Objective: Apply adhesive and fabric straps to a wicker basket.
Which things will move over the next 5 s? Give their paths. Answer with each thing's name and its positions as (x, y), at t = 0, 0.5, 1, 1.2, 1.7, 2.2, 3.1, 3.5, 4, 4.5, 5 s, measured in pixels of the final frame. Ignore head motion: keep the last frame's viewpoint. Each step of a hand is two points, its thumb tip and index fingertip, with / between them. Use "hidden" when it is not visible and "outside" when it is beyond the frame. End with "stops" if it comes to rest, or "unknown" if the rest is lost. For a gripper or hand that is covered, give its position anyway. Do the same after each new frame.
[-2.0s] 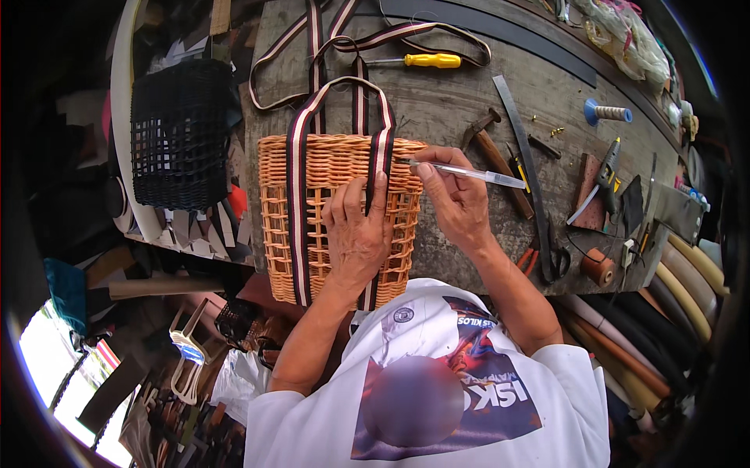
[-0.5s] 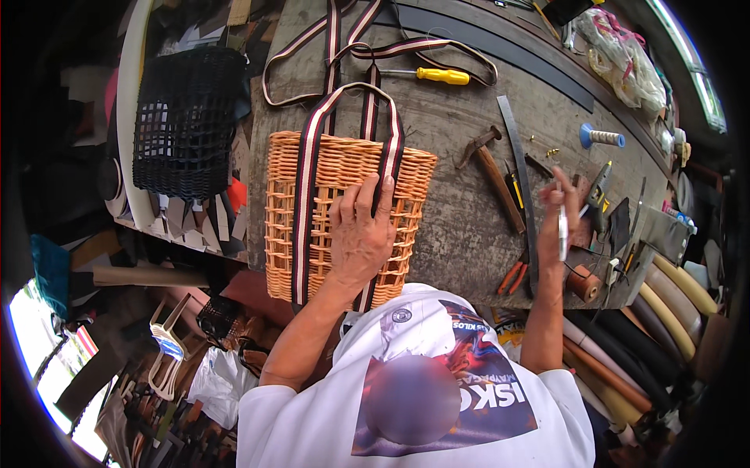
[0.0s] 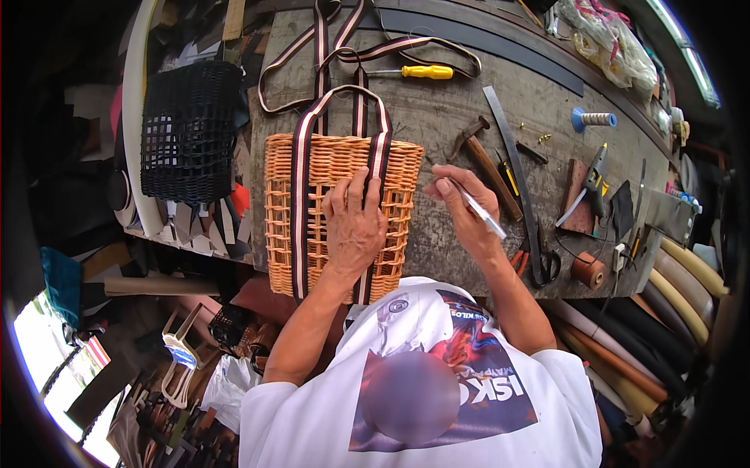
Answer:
clear ballpoint pen: (478, 209) (407, 136) (414, 134) (417, 137) (429, 138) (440, 192) (430, 196) stops
left hand: (373, 211)/(377, 177) (371, 209)/(376, 178) (376, 135)/(373, 112) (382, 144)/(382, 115) (385, 153)/(389, 119) stops
right hand: (438, 184)/(436, 172) (377, 135)/(395, 130) (382, 128)/(396, 125) (385, 130)/(396, 127) (405, 123)/(410, 118) (412, 174)/(412, 163) (399, 177)/(404, 165) stops

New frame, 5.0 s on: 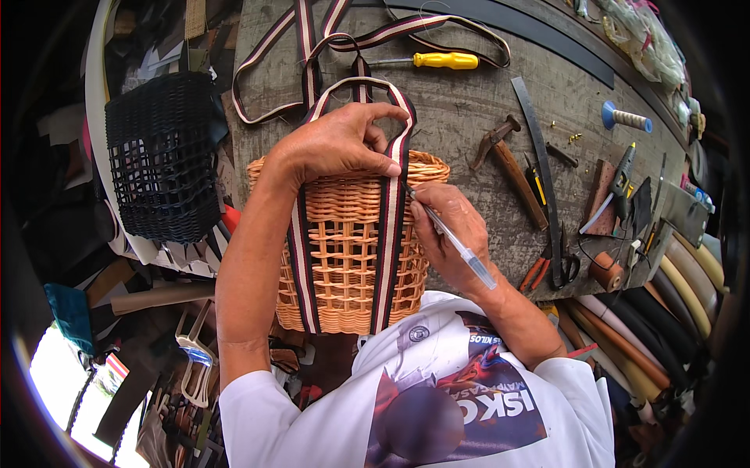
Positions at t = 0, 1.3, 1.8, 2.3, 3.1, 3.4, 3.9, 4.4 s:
clear ballpoint pen: (452, 238) (420, 259) (418, 261) (418, 260) stops
left hand: (400, 177)/(406, 123) (401, 178)/(405, 129) (398, 176)/(406, 131) (398, 176)/(407, 131) (401, 177)/(407, 131) (398, 177)/(405, 133) (404, 169)/(403, 142) (398, 181)/(404, 141)
right hand: (416, 208)/(421, 196) (396, 227)/(402, 203) stops

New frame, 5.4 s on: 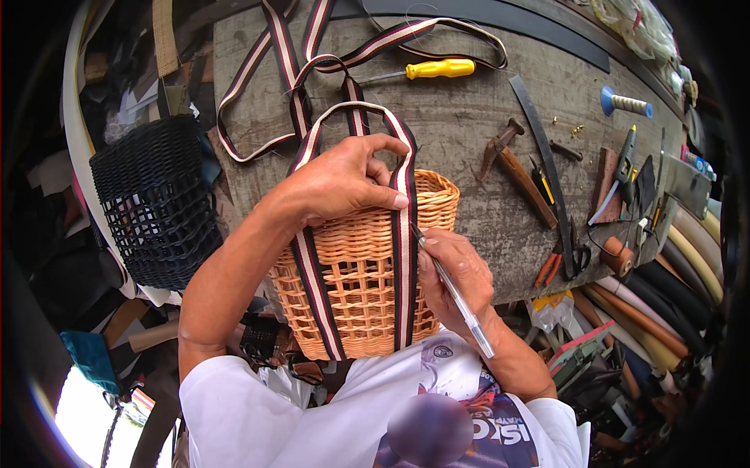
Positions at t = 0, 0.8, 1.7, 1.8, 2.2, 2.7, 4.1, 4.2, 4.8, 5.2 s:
clear ballpoint pen: (452, 290) (450, 288) (453, 284) (453, 283) (421, 303) (418, 289) hidden hidden (450, 242) (477, 255)
orange wicker basket: (357, 268) (357, 267) (358, 268) (359, 267) (357, 270) (356, 278) (356, 268) (354, 275) (369, 244) (400, 233)
striped fabric strap: (403, 199) (403, 198) (404, 199) (404, 198) (404, 199) (402, 200) (405, 200) (398, 214) (425, 196) (457, 194)
left hand: (407, 209)/(404, 160) (407, 208)/(404, 159) (407, 207)/(405, 157) (408, 207)/(405, 156) (406, 205)/(405, 156) (380, 170)/(369, 120) (401, 245)/(389, 218) (384, 266)/(373, 244) (202, 255)/(198, 242) (216, 258)/(204, 239)

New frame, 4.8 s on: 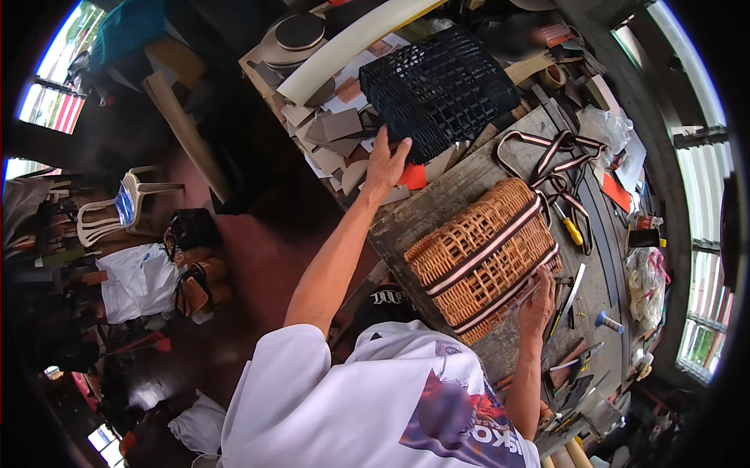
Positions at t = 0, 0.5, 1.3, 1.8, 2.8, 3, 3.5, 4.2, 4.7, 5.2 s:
clear ballpoint pen: (530, 291) (536, 308) (539, 308) (536, 308) (532, 313) (523, 302) (519, 294) (552, 300) stops
orange wicker basket: (483, 259) (489, 273) (489, 275) (488, 274) (486, 275) (480, 260) (493, 255) stops
striped fabric strap: (545, 260) (551, 273) (552, 276) (551, 275) (553, 277) (543, 266) (544, 254) (536, 250) stops
black wicker basket: (439, 94) (451, 92) stops
left hand: (410, 137)/(387, 127) (425, 153)/(416, 136) (363, 129)/(361, 113) (366, 120)/(364, 105) (364, 121)/(367, 103) (352, 110)/(358, 95) (511, 286)/(529, 273) (500, 277)/(531, 263) stops
right hand: (537, 282)/(541, 270) (543, 295)/(548, 282) (543, 298)/(549, 285) (541, 297)/(547, 283) (539, 301)/(547, 287) (529, 292)/(537, 278) (521, 291)/(535, 268) (544, 277)/(551, 272) stops

